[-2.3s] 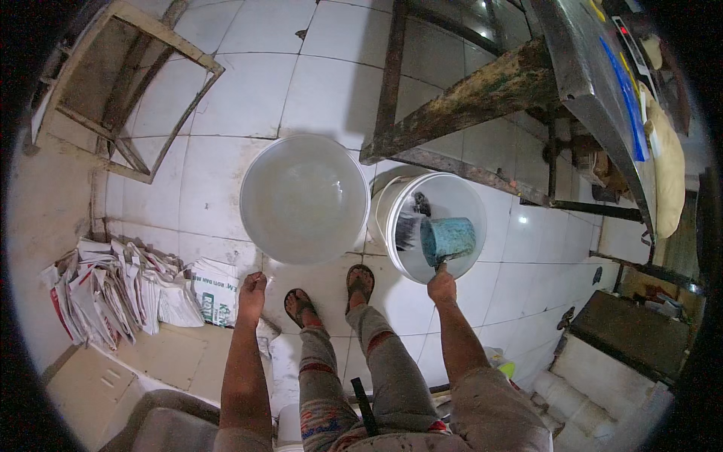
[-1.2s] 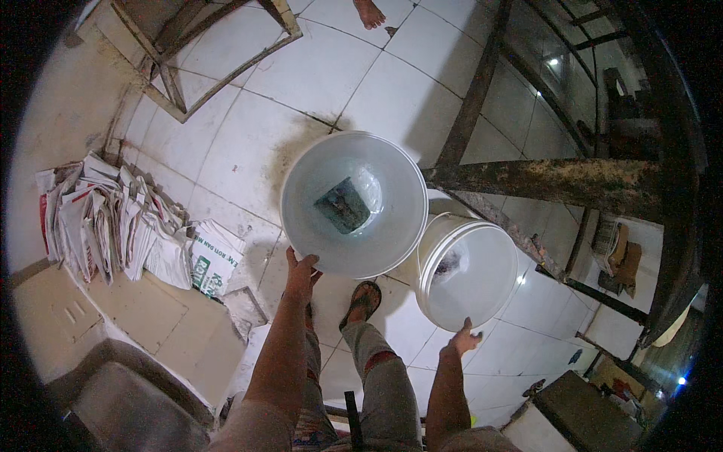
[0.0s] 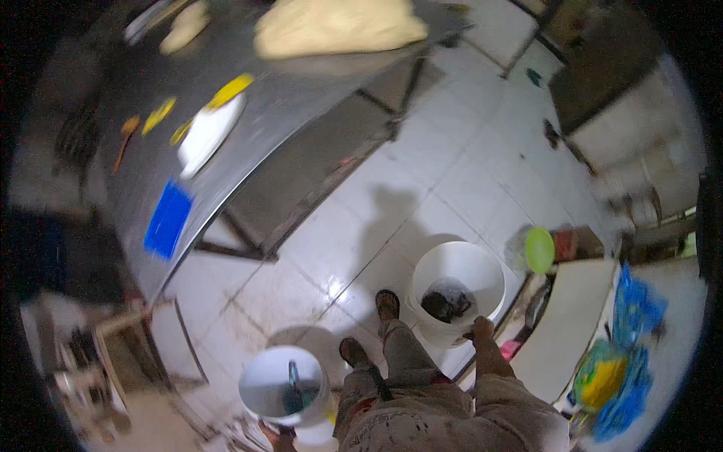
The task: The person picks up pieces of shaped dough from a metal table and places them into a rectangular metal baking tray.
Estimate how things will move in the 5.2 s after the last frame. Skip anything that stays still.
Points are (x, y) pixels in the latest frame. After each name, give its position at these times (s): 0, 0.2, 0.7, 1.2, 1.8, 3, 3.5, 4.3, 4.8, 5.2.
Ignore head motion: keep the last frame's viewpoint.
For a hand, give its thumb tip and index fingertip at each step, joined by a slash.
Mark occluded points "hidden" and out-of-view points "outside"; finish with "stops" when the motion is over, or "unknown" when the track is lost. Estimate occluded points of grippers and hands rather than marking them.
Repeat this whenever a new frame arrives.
blue plastic water scoop: (296, 395) (309, 385) (367, 248) (471, 135) (537, 124) (603, 194) (606, 201) (604, 201) hidden hidden
white bucket with yellow label: (284, 386) (297, 376) (373, 227) (484, 124) (547, 116) (613, 189) (617, 197) (616, 198) (616, 198) hidden
white bucket with dark contents: (456, 290) (492, 295) (522, 265) (562, 199) (601, 195) (624, 225) (627, 224) (627, 224) (627, 224) hidden
left hand: (262, 410)/(268, 399) (268, 355)/(278, 349) (372, 194)/(373, 204) (471, 101)/(466, 114) (539, 88)/(533, 100) (611, 168)/(605, 172) (610, 179)/(606, 183) (598, 182)/(593, 186) (570, 130)/(565, 131) (560, 71)/(553, 72)
right hand: (473, 320)/(475, 321) (495, 329)/(499, 329) (523, 297)/(530, 294) (564, 225)/(561, 228) (599, 214)/(600, 217) (619, 232)/(616, 233) (617, 214)/(612, 214) (598, 228)/(598, 234) (585, 164)/(587, 164) (572, 66)/(562, 71)

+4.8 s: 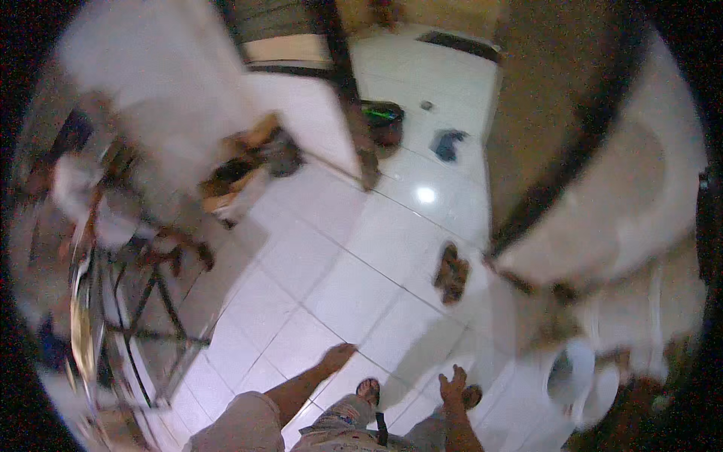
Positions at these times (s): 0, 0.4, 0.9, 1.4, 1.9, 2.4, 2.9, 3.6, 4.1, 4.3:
left hand: (358, 351)/(358, 346) (267, 253)/(270, 253) (189, 250)/(200, 250) (138, 196)/(146, 197) (136, 224)/(140, 227) (114, 206)/(118, 208) (115, 185)/(115, 185) (92, 198)/(91, 199) (87, 217)/(84, 221) (90, 224)/(88, 227)
right hand: (441, 379)/(456, 369) (243, 253)/(253, 267) (147, 177)/(148, 179) (257, 218)/(262, 213) (188, 203)/(192, 202) (161, 208)/(166, 208) (151, 179)/(156, 178) (117, 171)/(117, 169) (103, 182)/(100, 182) (104, 182)/(102, 183)

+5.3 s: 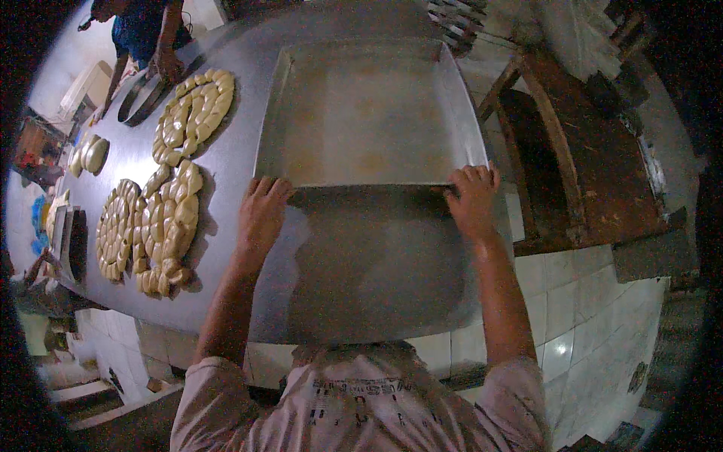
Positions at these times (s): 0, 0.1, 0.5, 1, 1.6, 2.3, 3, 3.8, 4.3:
small dough piece: hidden hidden hidden hidden hidden (177, 254) (324, 271) (361, 294) (414, 236)
small dough piece: hidden hidden hidden hidden hidden hidden (305, 289) (253, 274) (237, 277)
small dough piece: hidden hidden hidden hidden hidden (190, 229) (258, 246) (264, 231) (264, 231)
small dough piece: hidden hidden hidden hidden hidden (191, 207) (211, 214) (221, 210) (221, 210)
left hand: (289, 193)/(288, 177) (293, 208)/(291, 181) (275, 316)/(279, 283) (252, 215)/(242, 190) (189, 400)/(182, 400) (197, 253)/(186, 246) (318, 305)/(319, 262) (269, 290)/(262, 273) (258, 278)/(249, 273)
right hand: (448, 192)/(454, 174) (445, 188)/(458, 162) (467, 290)/(487, 266) (429, 242)/(450, 215) (256, 310)/(254, 285) (355, 266)/(356, 258) (330, 277)/(330, 254) (346, 295)/(353, 278) (406, 225)/(416, 223)

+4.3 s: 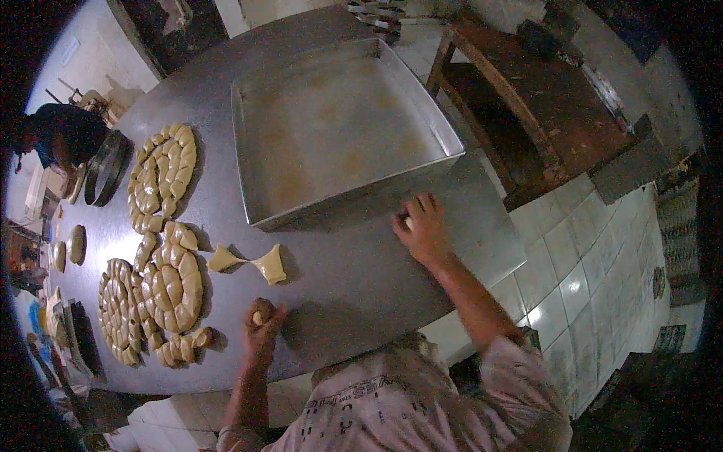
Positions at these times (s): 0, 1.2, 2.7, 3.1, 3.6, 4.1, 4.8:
small dough piece: (410, 223) (366, 295) (290, 210) stops
small dough piece: (261, 316) (299, 313) (271, 216) stops
small dough piece: (271, 266) (271, 266) (261, 284) (431, 262) (453, 219) (451, 240) (311, 200)
small dough piece: (223, 259) (223, 259) (223, 259) (223, 259) (224, 263) (225, 267) (329, 328)
left hand: (280, 312)/(269, 311) (314, 324)/(321, 301) (246, 276)/(259, 272) (263, 239)/(266, 235) (260, 211)/(257, 206) (229, 272)/(219, 260) (299, 341)/(311, 321)
right hand: (399, 216)/(407, 211) (362, 295)/(348, 281) (297, 188)/(296, 177) (422, 269)/(422, 244) (442, 213)/(450, 203) (447, 240)/(443, 227) (331, 320)/(319, 310)

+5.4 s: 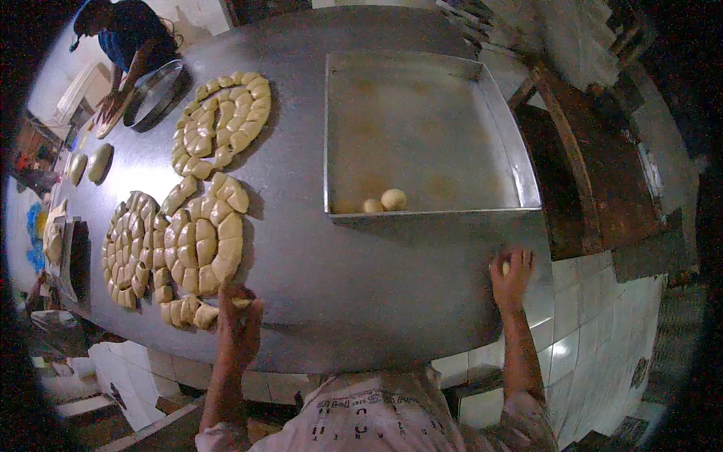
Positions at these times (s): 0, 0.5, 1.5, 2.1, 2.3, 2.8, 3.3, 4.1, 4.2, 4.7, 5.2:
small dough piece: (506, 268) (500, 284) (412, 205) stops
small dough piece: (239, 303) (345, 233) (284, 260) (464, 267) (490, 287) (480, 280) (435, 205) stops
small dough piece: (206, 316) (206, 316) (206, 316) (218, 320) (262, 325) (337, 298) (337, 298) (491, 291) (508, 248) (490, 272) (454, 203)
small dough piece: hidden hidden hidden (206, 283) (206, 283) (206, 283) (206, 283) (210, 275) (228, 279) (298, 311) (330, 291)
left hand: (256, 303)/(247, 296) (366, 244)/(360, 219) (297, 234)/(288, 233) (222, 326)/(213, 313) (264, 339)/(256, 326) (344, 308)/(333, 294) (333, 284)/(332, 282) (233, 275)/(211, 246) (249, 282)/(230, 249) (322, 309)/(310, 301) (329, 286)/(332, 282)
right hand: (494, 258)/(501, 252) (491, 283)/(493, 271) (454, 175)/(455, 153) (451, 259)/(465, 239) (485, 283)/(495, 267) (471, 275)/(477, 267) (457, 180)/(455, 163) (481, 279)/(490, 271) (493, 243)/(504, 240) (488, 274)/(489, 266) (464, 207)/(466, 183)

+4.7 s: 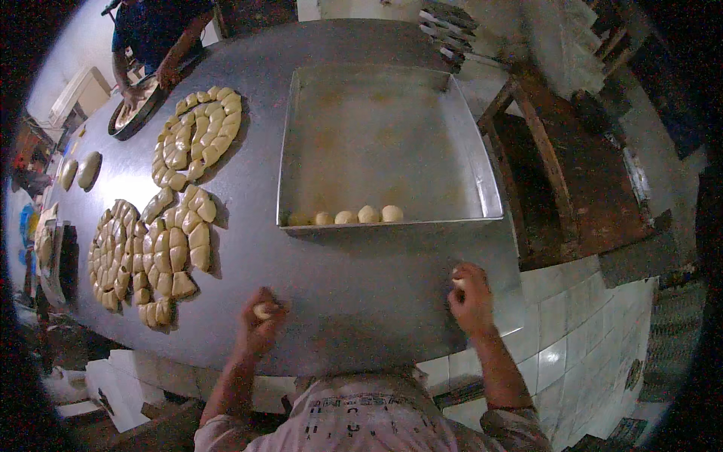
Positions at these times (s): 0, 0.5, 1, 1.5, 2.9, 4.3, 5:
small dough piece: (460, 282) (415, 213) stops
small dough piece: (263, 311) (292, 294) (437, 259) (441, 294) (438, 216) stops
small dough piece: (200, 258) (200, 258) (194, 257) (292, 318) (422, 268) (457, 214) (457, 214)
small dough piece: (199, 235) (199, 235) (199, 235) (199, 235) (206, 232) (343, 332) (437, 258)
small dough piece: (183, 286) (183, 286) (183, 286) (183, 286) (183, 286) (183, 286) (230, 287)
left hand: (285, 310)/(275, 302) (291, 288)/(294, 285) (220, 258)/(192, 238) (297, 316)/(292, 293) (221, 242)/(206, 219) (328, 336)/(334, 326) (230, 290)/(227, 282)
right hand: (456, 284)/(457, 276) (421, 215)/(424, 192) (427, 260)/(438, 245) (438, 283)/(447, 274) (411, 265)/(424, 255) (362, 334)/(351, 315) (434, 256)/(438, 247)

